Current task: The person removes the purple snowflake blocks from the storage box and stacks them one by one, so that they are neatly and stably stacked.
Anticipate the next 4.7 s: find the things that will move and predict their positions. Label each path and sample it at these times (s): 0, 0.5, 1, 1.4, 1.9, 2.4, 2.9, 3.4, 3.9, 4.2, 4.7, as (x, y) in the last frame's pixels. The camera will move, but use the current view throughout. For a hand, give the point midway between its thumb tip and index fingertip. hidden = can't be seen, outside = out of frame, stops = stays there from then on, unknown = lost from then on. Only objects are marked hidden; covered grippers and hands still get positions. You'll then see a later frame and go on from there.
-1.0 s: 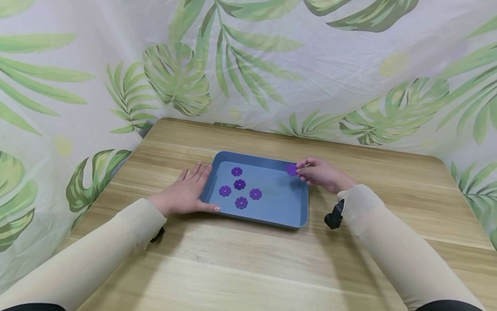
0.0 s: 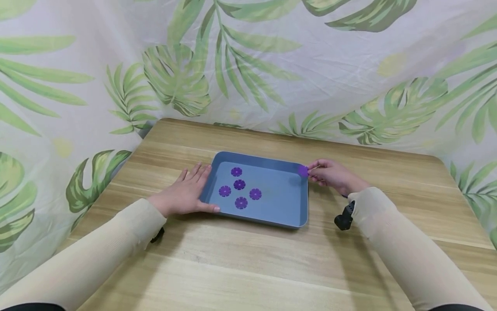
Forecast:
purple snowflake block: (303, 171) (305, 173) (319, 173) (332, 176) (344, 182) (348, 188) stops
right hand: (297, 172) (300, 173) (312, 173) (324, 176) (335, 183) (341, 188) stops

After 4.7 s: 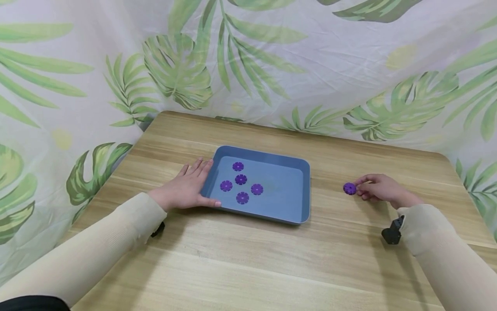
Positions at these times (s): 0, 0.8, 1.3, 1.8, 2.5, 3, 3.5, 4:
right hand: (346, 185) (303, 169) (267, 174) (255, 185) (249, 188) stops

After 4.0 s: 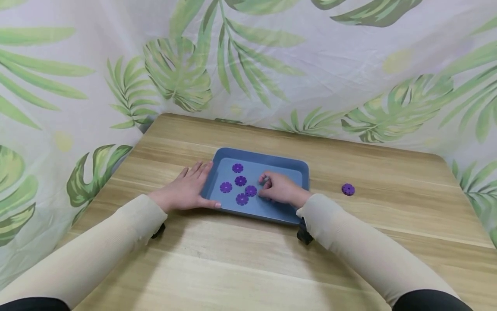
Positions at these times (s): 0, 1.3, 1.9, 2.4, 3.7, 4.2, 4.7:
purple snowflake block: (251, 191) (267, 178) (293, 172) (310, 174) (349, 181) (352, 186) (351, 187)
right hand: (250, 189) (262, 177) (288, 171) (303, 174) (340, 181) (343, 186) (344, 187)

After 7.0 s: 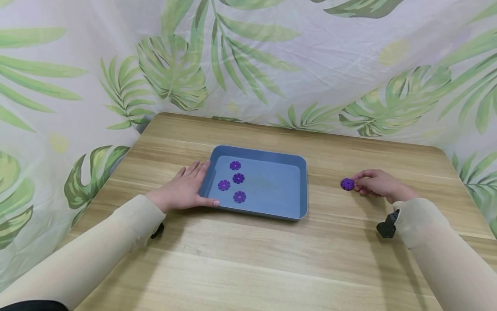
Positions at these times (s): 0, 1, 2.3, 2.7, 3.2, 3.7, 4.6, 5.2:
purple snowflake block: (239, 196) (239, 196) (239, 196) (240, 198) (241, 204) (240, 201) (281, 174) (309, 172)
right hand: (343, 181) (287, 166) (234, 195) (233, 198) (237, 203) (235, 198) (276, 173) (304, 172)

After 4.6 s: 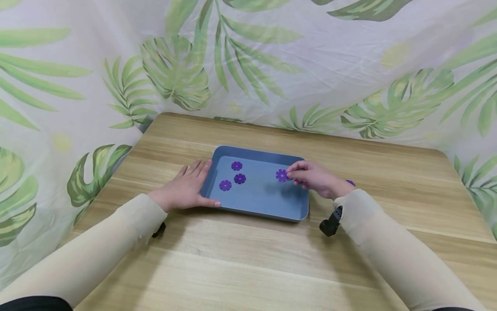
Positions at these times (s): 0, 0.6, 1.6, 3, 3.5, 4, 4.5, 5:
purple snowflake block: (282, 175) (310, 173) (352, 176) (350, 185) stops
right hand: (277, 174) (306, 173) (344, 178) (345, 184) (344, 184) (345, 179) (311, 161) (280, 151)

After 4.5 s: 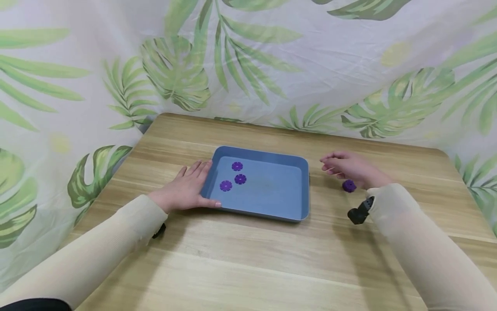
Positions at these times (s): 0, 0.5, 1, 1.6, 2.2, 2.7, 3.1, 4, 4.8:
dark purple snowflake block: (241, 179) (241, 179) (241, 179) (241, 179) (241, 179) (240, 180) (240, 182) (239, 177) (257, 169)
right hand: (312, 161) (281, 151) (253, 155) (240, 167) (235, 176) (233, 180) (236, 181) (236, 176) (251, 169)

